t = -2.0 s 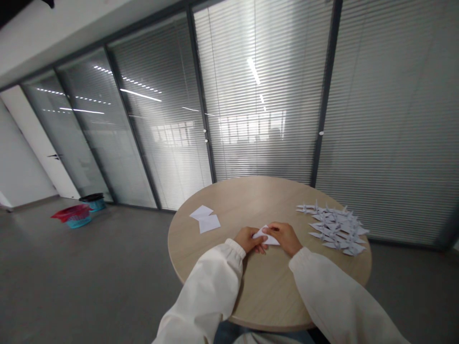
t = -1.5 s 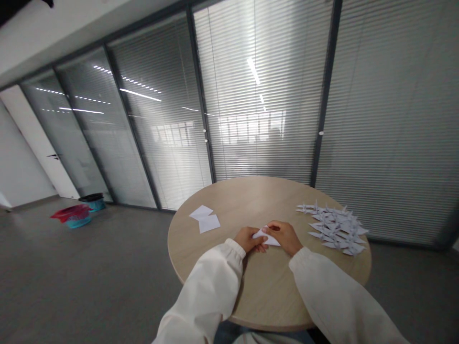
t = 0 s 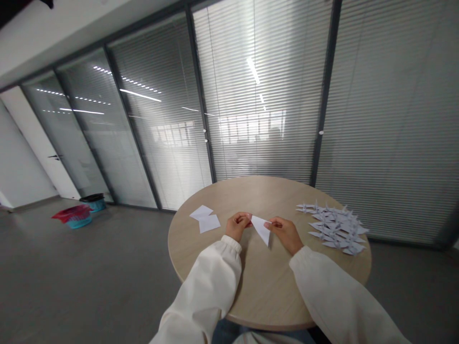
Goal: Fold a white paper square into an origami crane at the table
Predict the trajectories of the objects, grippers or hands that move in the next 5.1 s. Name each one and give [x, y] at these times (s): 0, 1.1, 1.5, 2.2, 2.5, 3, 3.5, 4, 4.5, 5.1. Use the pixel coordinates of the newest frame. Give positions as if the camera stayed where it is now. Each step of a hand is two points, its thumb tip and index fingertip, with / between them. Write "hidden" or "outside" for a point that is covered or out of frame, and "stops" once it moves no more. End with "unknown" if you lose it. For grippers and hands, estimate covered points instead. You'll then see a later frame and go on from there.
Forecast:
white paper square: [262, 228] [259, 226] [259, 226] [260, 224] [260, 224] [260, 223] [262, 221] [263, 218] stops
left hand: [253, 216]/[251, 216] [258, 220]/[257, 226] [258, 221]/[255, 228] [259, 222]/[258, 228] [260, 223]/[258, 228] [261, 225]/[257, 233] [263, 225]/[262, 236] [263, 226]/[268, 237] [264, 227]/[267, 238] [265, 228]/[263, 240]

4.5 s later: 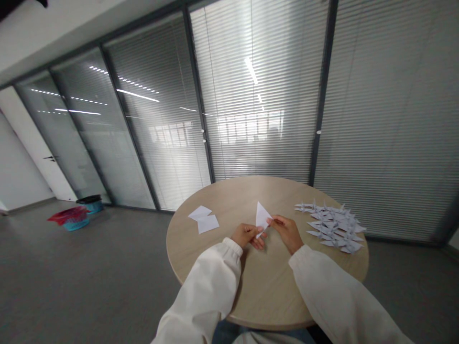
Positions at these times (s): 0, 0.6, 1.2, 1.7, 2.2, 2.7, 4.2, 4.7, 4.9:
left hand: [263, 228]/[266, 238] [264, 228]/[262, 241] [262, 228]/[256, 242] [252, 215]/[252, 224] [257, 221]/[255, 214] [255, 220]/[254, 214] [253, 219]/[253, 217] stops
right hand: [270, 219]/[267, 223] [270, 219]/[268, 222] [272, 218]/[269, 220] [268, 220]/[267, 226] [269, 219]/[267, 225] [269, 219]/[266, 225] [269, 218]/[270, 211] [266, 220]/[265, 216] [266, 220]/[264, 218]

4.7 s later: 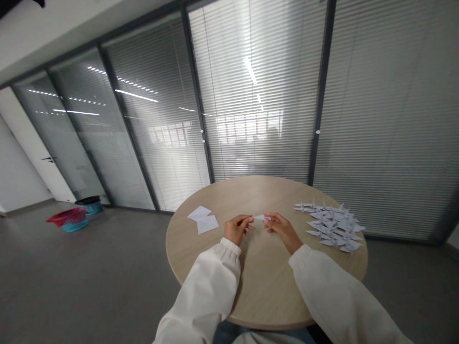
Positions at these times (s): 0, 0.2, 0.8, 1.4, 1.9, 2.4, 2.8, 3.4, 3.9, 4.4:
white paper square: [260, 218] [259, 220] [263, 229] [261, 230] [262, 231] [259, 228] [259, 227] [260, 231] stops
left hand: [252, 218]/[253, 218] [252, 218]/[253, 219] [257, 221]/[252, 223] [250, 216]/[252, 220] [254, 219]/[255, 217] [254, 219]/[255, 217] [254, 219]/[256, 216] [252, 219]/[253, 217] [255, 220]/[251, 221] [260, 229]/[254, 222]
right hand: [266, 220]/[264, 216] [266, 220]/[264, 218] [266, 221]/[265, 226] [264, 223]/[264, 231] [263, 227]/[261, 231] [261, 228]/[263, 232] [262, 227]/[264, 231] [263, 224]/[266, 228] [268, 219]/[267, 224] [267, 220]/[267, 223]

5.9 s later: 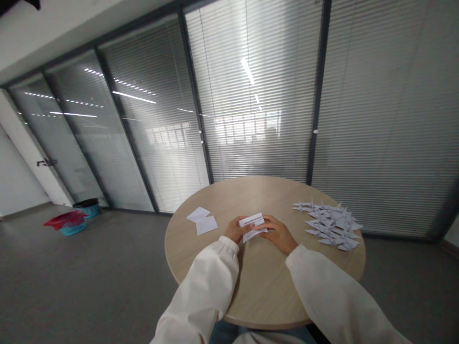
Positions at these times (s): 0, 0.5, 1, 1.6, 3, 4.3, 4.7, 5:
left hand: [254, 226]/[250, 220] [254, 226]/[248, 218] [253, 228]/[248, 215] [257, 228]/[253, 219] [260, 230]/[258, 227] [255, 222]/[256, 219] stops
right hand: [259, 234]/[255, 229] [257, 236]/[253, 231] [258, 234]/[255, 230] [260, 228]/[259, 227] [264, 224]/[264, 221] [266, 220]/[265, 220] stops

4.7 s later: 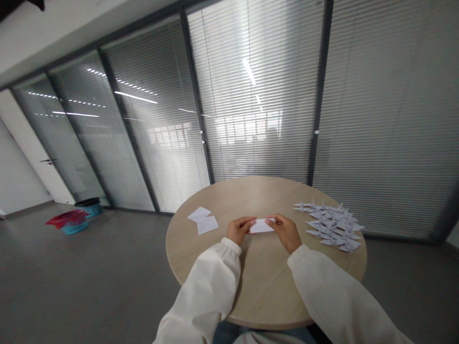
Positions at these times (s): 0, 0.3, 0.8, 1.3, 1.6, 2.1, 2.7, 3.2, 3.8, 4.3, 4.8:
white paper square: [262, 226] [262, 226] [262, 229] [263, 232] [260, 229] [261, 226] [259, 228] [256, 233] [255, 234] [258, 229] [260, 226]
left hand: [257, 222]/[258, 220] [257, 223]/[258, 222] [256, 225]/[258, 224] [261, 230]/[260, 220] [264, 238]/[259, 218] [260, 227]/[256, 223] [256, 220]/[254, 225] [252, 218]/[251, 227] [253, 219]/[253, 226] [256, 222]/[255, 228] [257, 222]/[256, 230]
right hand: [267, 220]/[266, 219] [267, 220]/[267, 219] [267, 223]/[267, 223] [264, 227]/[263, 229] [264, 226]/[263, 227] [265, 225]/[264, 226] [262, 228]/[262, 229] [259, 235]/[260, 236] [257, 238]/[260, 240] [260, 233]/[261, 234] [261, 229]/[262, 230]

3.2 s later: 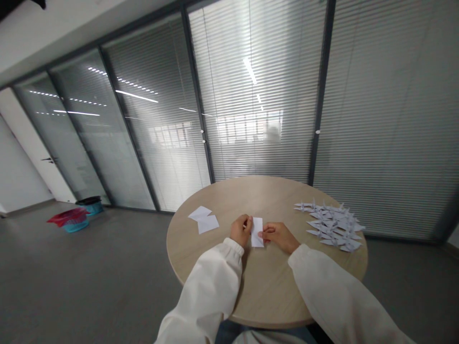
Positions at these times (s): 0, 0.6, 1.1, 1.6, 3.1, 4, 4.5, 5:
white paper square: [257, 232] [256, 234] [259, 228] [261, 226] [264, 220] [259, 229] [257, 232] [256, 235]
right hand: [260, 234]/[261, 236] [258, 237]/[260, 239] [261, 232]/[261, 234] [262, 229]/[262, 230] [265, 224]/[266, 227] [261, 232]/[260, 232] [260, 235]/[260, 235] [259, 238]/[258, 238]

